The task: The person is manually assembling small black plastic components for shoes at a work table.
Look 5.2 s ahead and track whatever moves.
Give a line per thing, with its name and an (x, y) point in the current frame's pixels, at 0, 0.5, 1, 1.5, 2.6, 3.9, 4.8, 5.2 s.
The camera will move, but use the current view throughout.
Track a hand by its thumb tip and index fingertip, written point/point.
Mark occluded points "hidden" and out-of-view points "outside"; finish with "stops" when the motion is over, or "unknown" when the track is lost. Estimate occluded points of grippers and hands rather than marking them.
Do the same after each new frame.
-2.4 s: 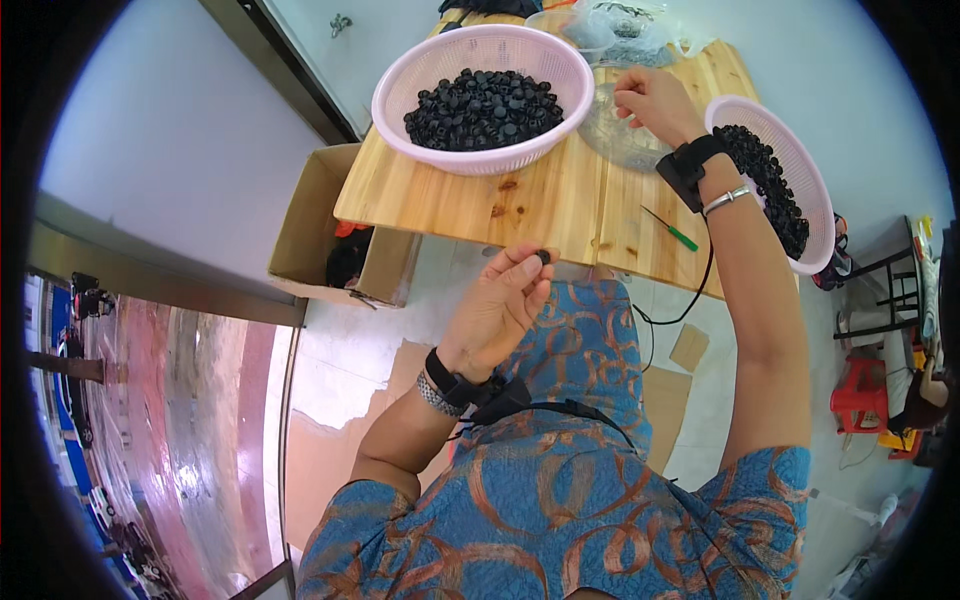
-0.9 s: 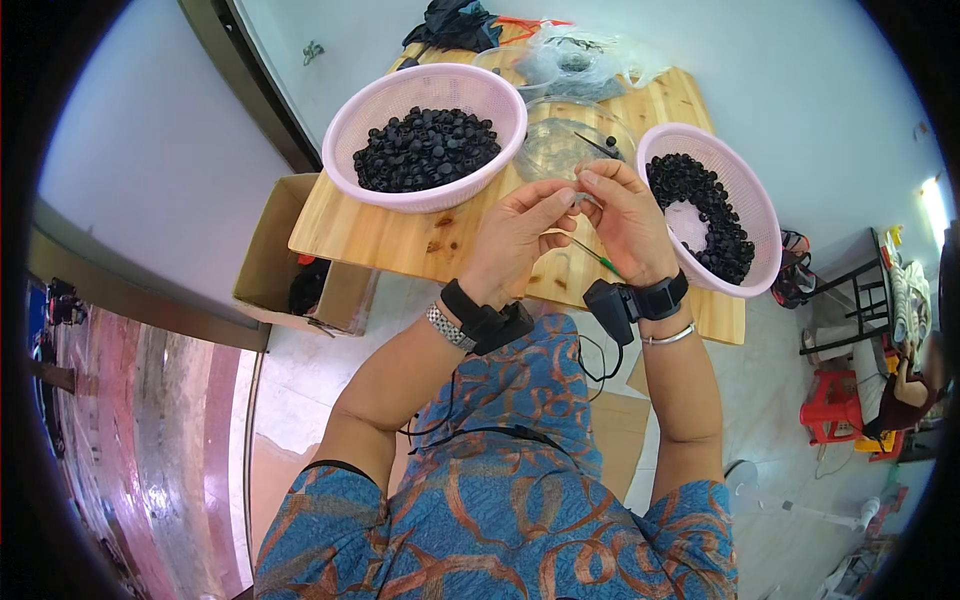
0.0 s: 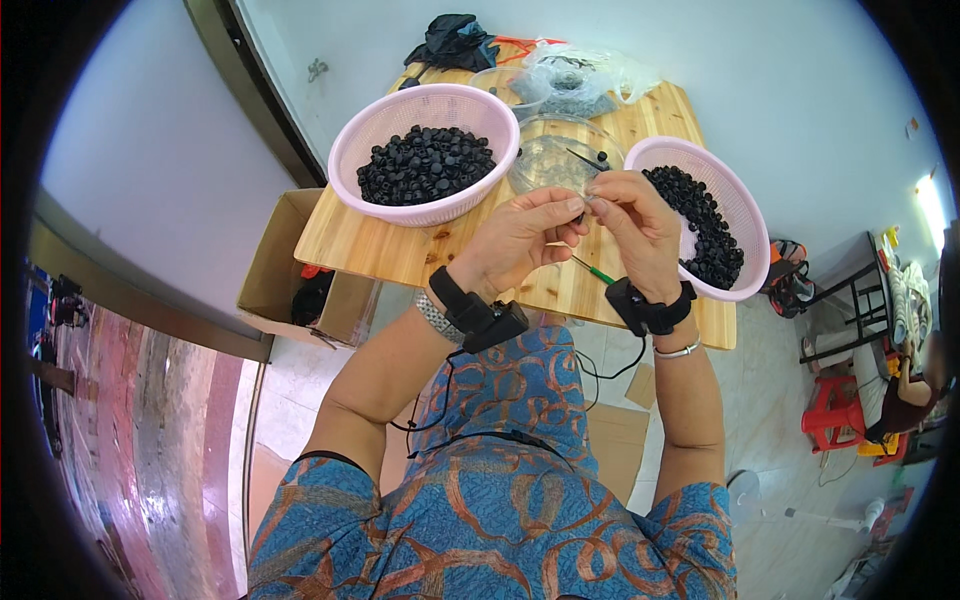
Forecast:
black plastic round cap: (579, 217) (561, 162) (566, 231) (566, 247) (556, 256) (473, 288) (545, 296) (559, 313)
black plastic round insert: hidden hidden hidden hidden hidden hidden (550, 293) (563, 311)
tiny metal spring: (586, 204) (579, 225) (572, 246) (574, 255) (560, 257) hidden hidden hidden
left hand: (571, 200)/(581, 206) (556, 149)/(559, 159) (550, 221)/(568, 221) (553, 249)/(563, 237) (546, 260)/(557, 244) (458, 290)/(464, 281) (526, 295)/(544, 279) (540, 311)/(562, 298)
right hand: (602, 202)/(601, 190) (614, 212)/(610, 201) (589, 246)/(586, 233) (589, 262)/(592, 249) (575, 265)/(580, 250) (527, 153)/(532, 154) (543, 314)/(554, 291) (563, 335)/(576, 301)

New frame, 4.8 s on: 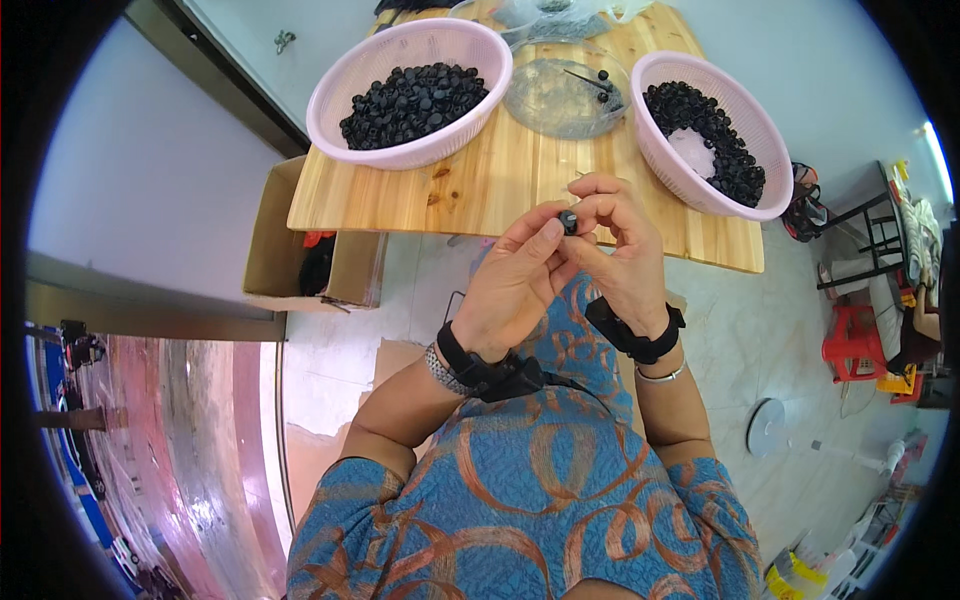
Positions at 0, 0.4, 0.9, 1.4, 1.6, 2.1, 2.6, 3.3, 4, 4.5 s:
black plastic round cap: (566, 223) (583, 241) (604, 257) (612, 260) (619, 256) (629, 254) (628, 258) (597, 225) (592, 232) (574, 228)
black plastic round insert: (570, 219) (588, 238) (608, 254) (616, 256) (623, 252) (634, 250) (634, 254) (646, 247) (616, 240) (606, 238)
left hand: (544, 224)/(561, 205) (562, 240)/(584, 224) (584, 249)/(611, 239) (596, 250)/(617, 248) (602, 251)/(618, 244) (609, 257)/(620, 244) (612, 249)/(624, 245) (584, 233)/(593, 209) (580, 242)/(592, 216) (557, 230)/(579, 214)
right hand: (566, 243)/(574, 217) (591, 265)/(601, 226) (607, 276)/(615, 247) (618, 275)/(622, 245) (628, 269)/(627, 239) (635, 264)/(628, 236) (633, 268)/(634, 240) (648, 259)/(649, 239) (620, 255)/(625, 233) (613, 254)/(619, 233)

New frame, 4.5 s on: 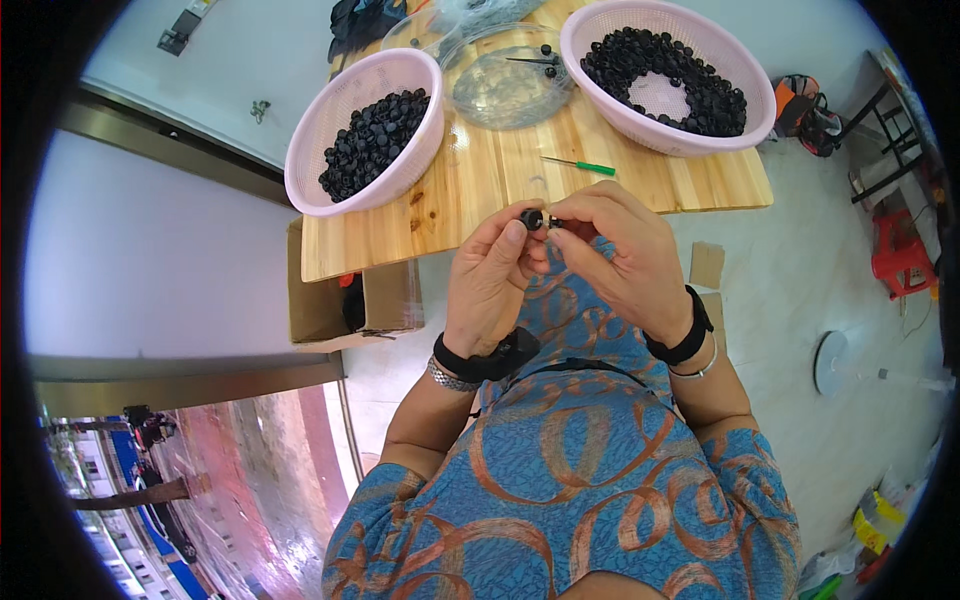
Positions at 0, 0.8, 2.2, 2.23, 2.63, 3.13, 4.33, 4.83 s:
black plastic round cap: (531, 219) (534, 222) (544, 227) (544, 227) (545, 223) (556, 226) (570, 255) (565, 242)
black plastic round insert: (554, 222) (555, 224) (568, 230) (568, 229) (569, 228) (565, 229) (575, 252) (566, 237)
left hand: (511, 227)/(534, 203) (518, 231)/(533, 202) (527, 237)/(543, 207) (527, 238)/(542, 207) (532, 235)/(545, 205) (539, 241)/(548, 206) (547, 257)/(572, 232) (546, 246)/(574, 225)
right hand: (565, 237)/(566, 213) (564, 238)/(570, 220) (580, 246)/(587, 229) (579, 246)/(587, 229) (581, 243)/(590, 226) (584, 244)/(593, 230) (572, 276)/(585, 256) (564, 262)/(582, 254)

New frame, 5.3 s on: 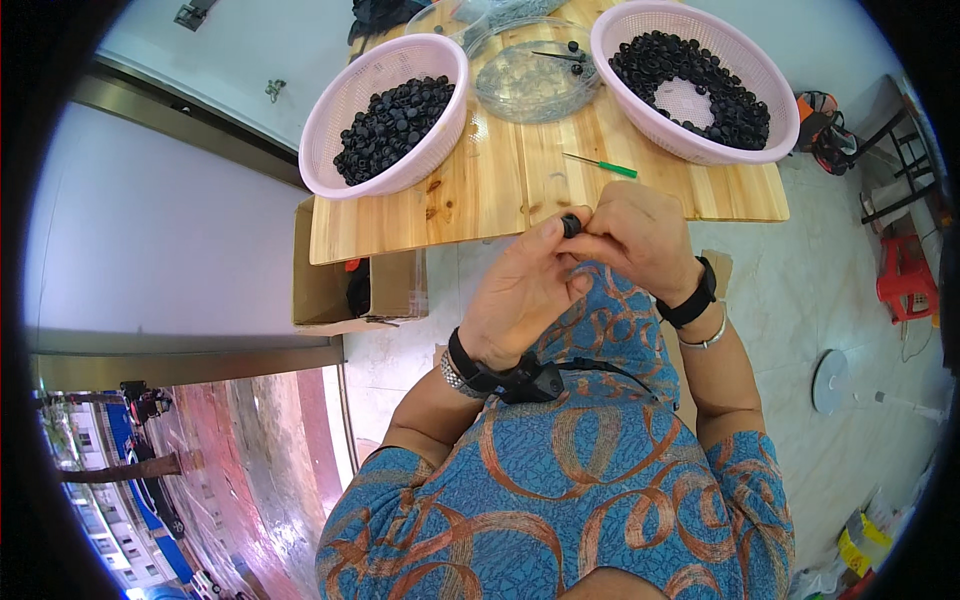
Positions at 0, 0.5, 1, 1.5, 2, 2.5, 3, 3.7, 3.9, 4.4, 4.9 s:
black plastic round cap: (570, 226) (565, 227) (562, 225) (560, 225) (558, 227) (581, 263) (576, 254) (583, 240) (587, 244) (590, 240) (591, 231)
black plastic round insert: (573, 223) (569, 227) (567, 225) (564, 224) (562, 224) (587, 263) (587, 254) (590, 240) (596, 241) (602, 240) (614, 230)
left hand: (542, 218)/(582, 210) (540, 218)/(580, 209) (543, 223)/(588, 217) (543, 231)/(579, 226) (549, 235)/(575, 219) (592, 281)/(572, 256) (597, 279)/(553, 264) (576, 263)/(575, 228) (579, 266)/(581, 232) (584, 262)/(585, 231) (584, 252)/(582, 218)
right hand: (575, 246)/(600, 231) (573, 241)/(572, 204) (572, 247)/(571, 207) (568, 247)/(570, 209) (568, 247)/(563, 209) (598, 272)/(567, 241) (600, 248)/(567, 234) (604, 254)/(597, 226) (604, 256)/(601, 226) (610, 259)/(610, 234) (623, 243)/(619, 218)

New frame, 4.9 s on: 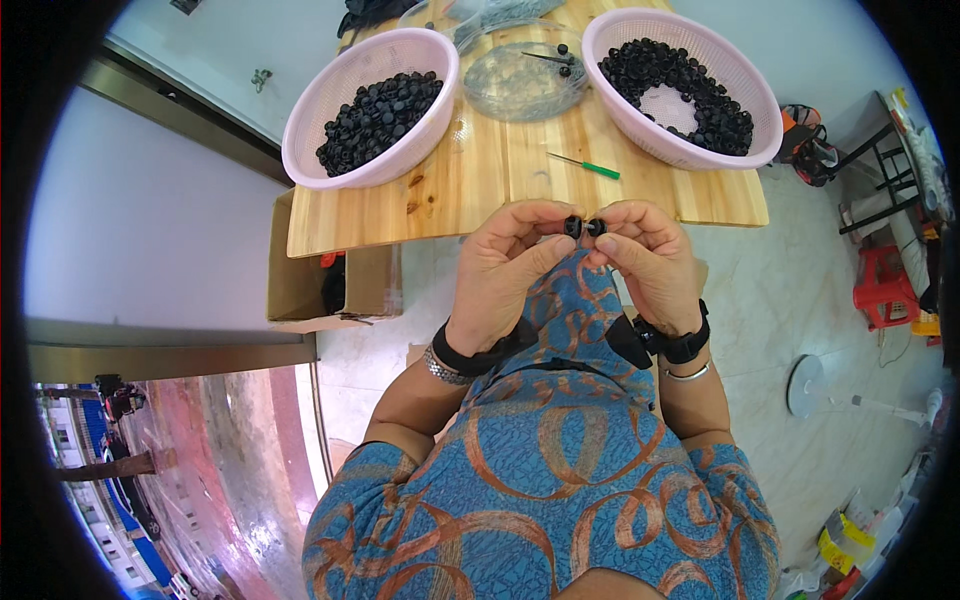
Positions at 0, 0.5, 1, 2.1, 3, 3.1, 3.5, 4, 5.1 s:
black plastic round cap: (573, 226) (591, 232) (593, 236) (579, 229) (568, 225) (571, 225) (581, 229) (588, 230) (590, 248)
black plastic round insert: (595, 226) (629, 225) (643, 223) (611, 228) (593, 233) (595, 232) (605, 237) (595, 233) (593, 246)
left hand: (566, 247)/(564, 214) (584, 251)/(582, 216) (588, 256)/(587, 216) (574, 251)/(567, 213) (557, 238)/(561, 209) (558, 238)/(561, 208) (570, 244)/(568, 214) (573, 246)/(576, 217) (569, 247)/(581, 232)
right hand: (604, 239)/(601, 216) (640, 235)/(630, 210) (653, 235)/(637, 210) (614, 245)/(622, 215) (598, 250)/(609, 229) (601, 248)/(613, 231) (613, 251)/(625, 237) (612, 251)/(619, 233) (592, 272)/(613, 247)

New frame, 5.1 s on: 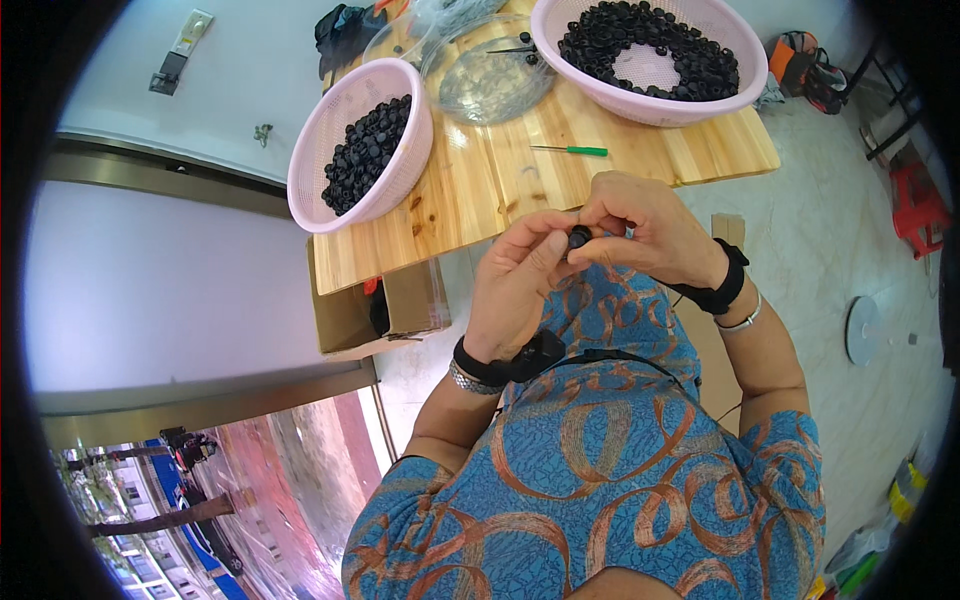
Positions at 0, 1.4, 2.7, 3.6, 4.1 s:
black plastic round cap: (579, 237) (550, 202) (534, 201) (513, 209) hidden
black plastic round insert: (582, 234) (554, 199) (539, 201) (521, 207) hidden
left hand: (557, 241)/(568, 223) (535, 207)/(536, 172) (519, 197)/(536, 208) (491, 207)/(522, 222) (354, 151)/(351, 122)
right hand: (583, 262)/(603, 231) (558, 220)/(557, 187) (548, 216)/(542, 184) (525, 229)/(518, 199) (504, 188)/(491, 134)

